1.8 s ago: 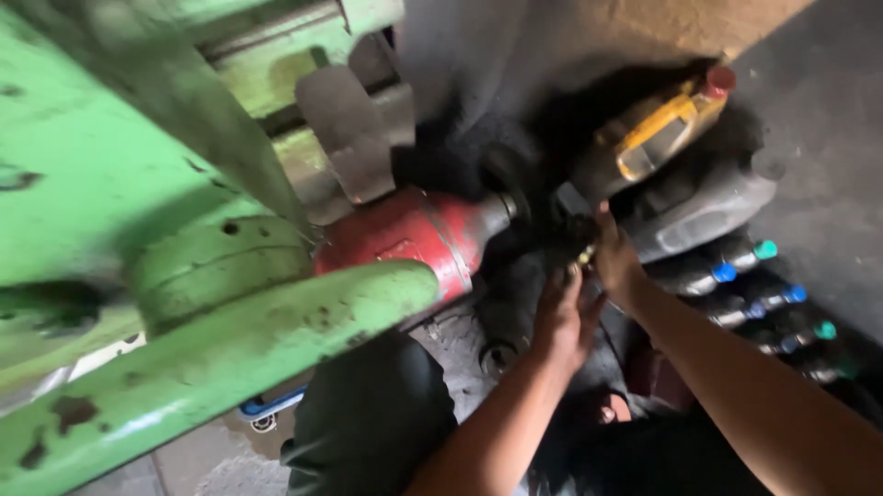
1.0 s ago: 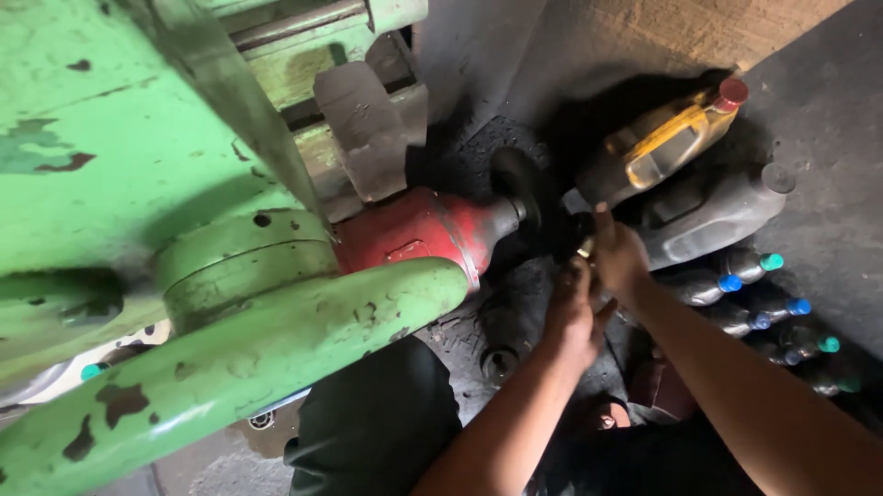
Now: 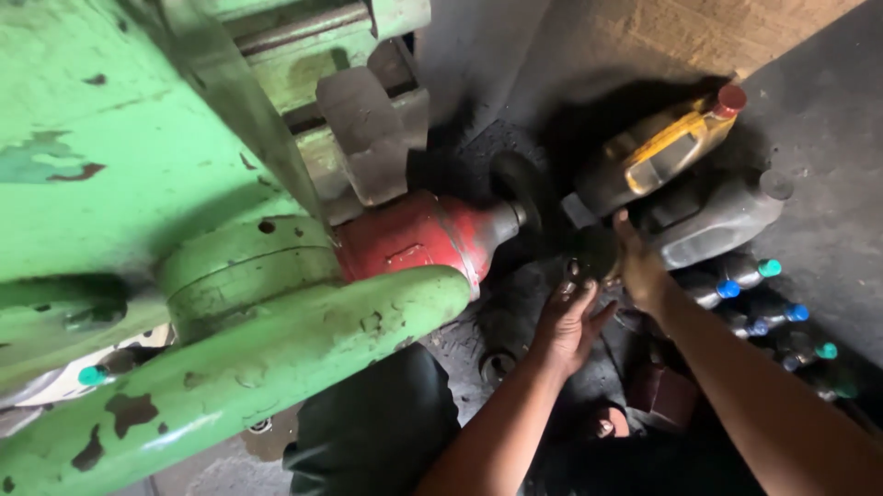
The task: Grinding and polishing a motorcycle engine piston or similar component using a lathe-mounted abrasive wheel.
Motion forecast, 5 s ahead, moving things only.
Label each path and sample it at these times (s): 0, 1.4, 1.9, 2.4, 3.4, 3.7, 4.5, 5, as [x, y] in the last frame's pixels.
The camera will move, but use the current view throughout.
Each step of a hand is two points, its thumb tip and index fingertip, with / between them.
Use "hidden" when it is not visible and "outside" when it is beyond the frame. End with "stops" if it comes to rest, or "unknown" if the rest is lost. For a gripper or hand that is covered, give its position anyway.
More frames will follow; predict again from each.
metal disc with shaft: [592, 258] [572, 255] [592, 256] [594, 249] [566, 274] [554, 269] [564, 264] [562, 270]
left hand: [585, 280]/[590, 266] [557, 269]/[577, 267] [587, 272]/[590, 256] [589, 270]/[595, 258] [525, 265]/[520, 266] [535, 269]/[523, 266] [552, 276]/[535, 274] [536, 274]/[528, 275]
right hand: [623, 218]/[593, 247] [588, 221]/[581, 252] [620, 219]/[600, 247] [624, 213]/[605, 239] [577, 287]/[585, 296] [546, 295]/[556, 278] [569, 288]/[587, 267] [568, 269]/[580, 283]

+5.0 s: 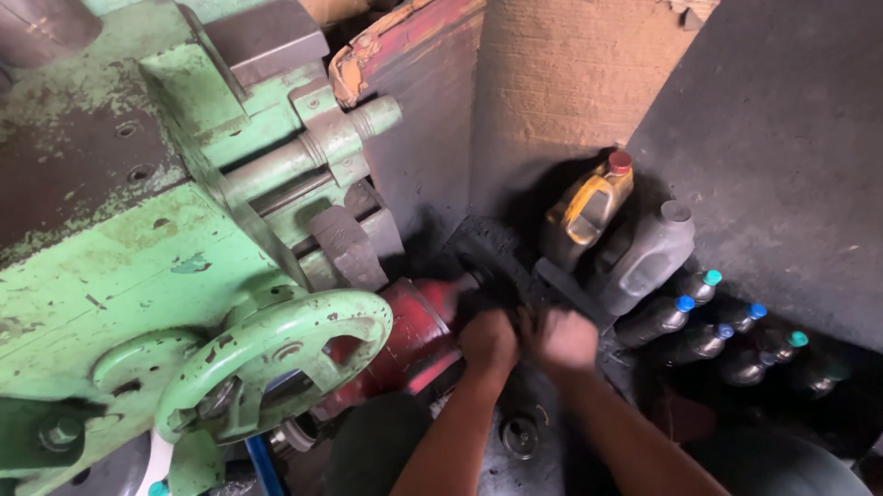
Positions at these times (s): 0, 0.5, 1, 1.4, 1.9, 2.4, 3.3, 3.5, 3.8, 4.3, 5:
metal disc with shaft: [524, 317] [521, 310] [528, 316] [530, 315] [527, 307] [532, 310] [530, 317] [531, 314] [529, 305] [524, 300] [544, 325]
left hand: [509, 327]/[503, 330] [504, 320]/[498, 324] [514, 327]/[503, 331] [521, 327]/[508, 331] [515, 322]/[505, 324] [521, 323]/[508, 325] [513, 324]/[506, 330] [522, 323]/[511, 328] [520, 320]/[509, 320] [517, 310]/[508, 318] [537, 336]/[523, 333]
right hand: [521, 312]/[538, 323] [521, 320]/[537, 311] [523, 325]/[539, 323] [534, 332]/[547, 314] [530, 324]/[545, 309] [532, 323]/[550, 306] [524, 316]/[542, 319] [532, 326]/[549, 310] [535, 325]/[550, 304] [518, 294]/[542, 302] [541, 334]/[544, 332]

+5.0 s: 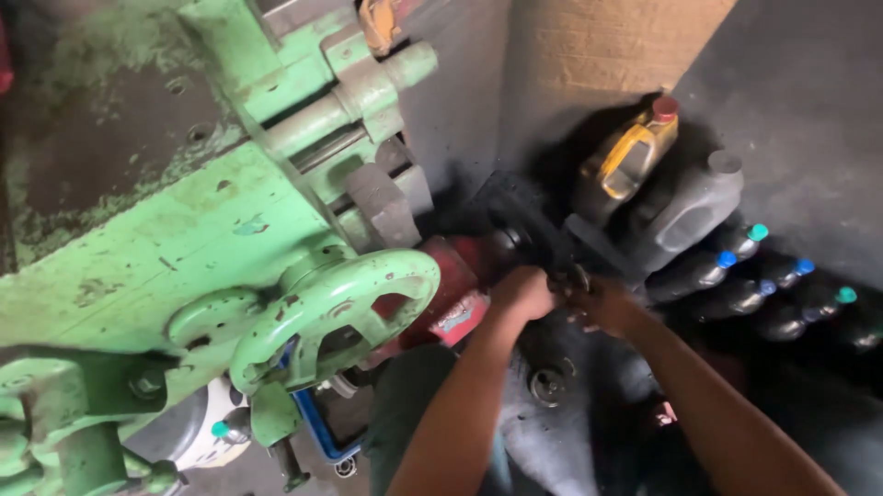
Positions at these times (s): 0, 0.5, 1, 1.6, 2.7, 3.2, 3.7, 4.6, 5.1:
metal disc with shaft: [568, 281] [563, 263] [560, 265] [557, 263] [545, 237] [557, 259] [561, 240] [567, 257] [558, 276]
left hand: [561, 292]/[546, 289] [524, 260]/[524, 274] [536, 271]/[532, 281] [523, 272]/[522, 276] [530, 243]/[528, 266] [520, 265]/[520, 270] [544, 253]/[537, 261] [535, 269]/[530, 271] [538, 279]/[526, 280]
right hand: [565, 290]/[567, 288] [560, 286]/[558, 276] [558, 280]/[563, 278] [550, 280]/[553, 281] [553, 263]/[556, 259] [548, 276]/[557, 284] [562, 260]/[568, 261] [557, 277]/[554, 270] [554, 290]/[561, 297]

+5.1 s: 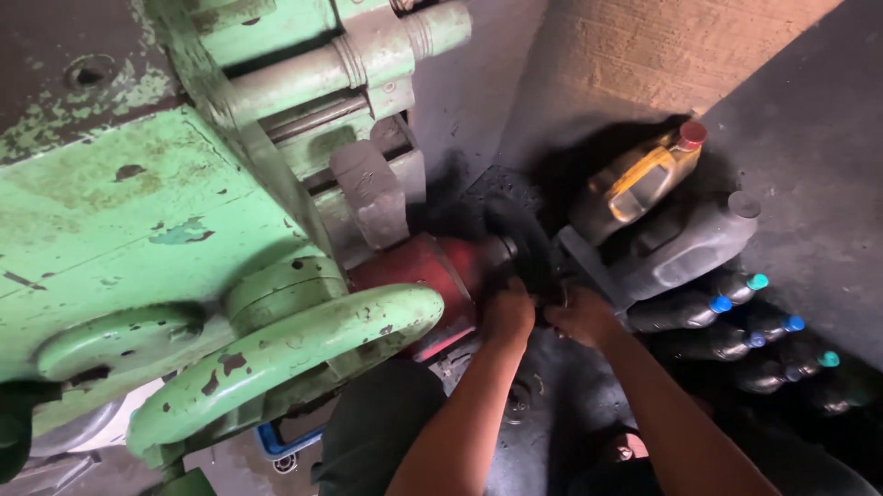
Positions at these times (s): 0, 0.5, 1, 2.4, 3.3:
metal disc with shaft: [552, 293] [571, 274] [561, 273] [560, 286] [576, 251]
left hand: [529, 292]/[515, 290] [536, 268]/[534, 278] [522, 273]/[530, 286] [522, 272]/[521, 284] [563, 261]/[544, 272]
right hand: [548, 310]/[553, 317] [562, 299]/[570, 278] [560, 300]/[572, 280] [559, 307]/[555, 301] [579, 285]/[576, 260]

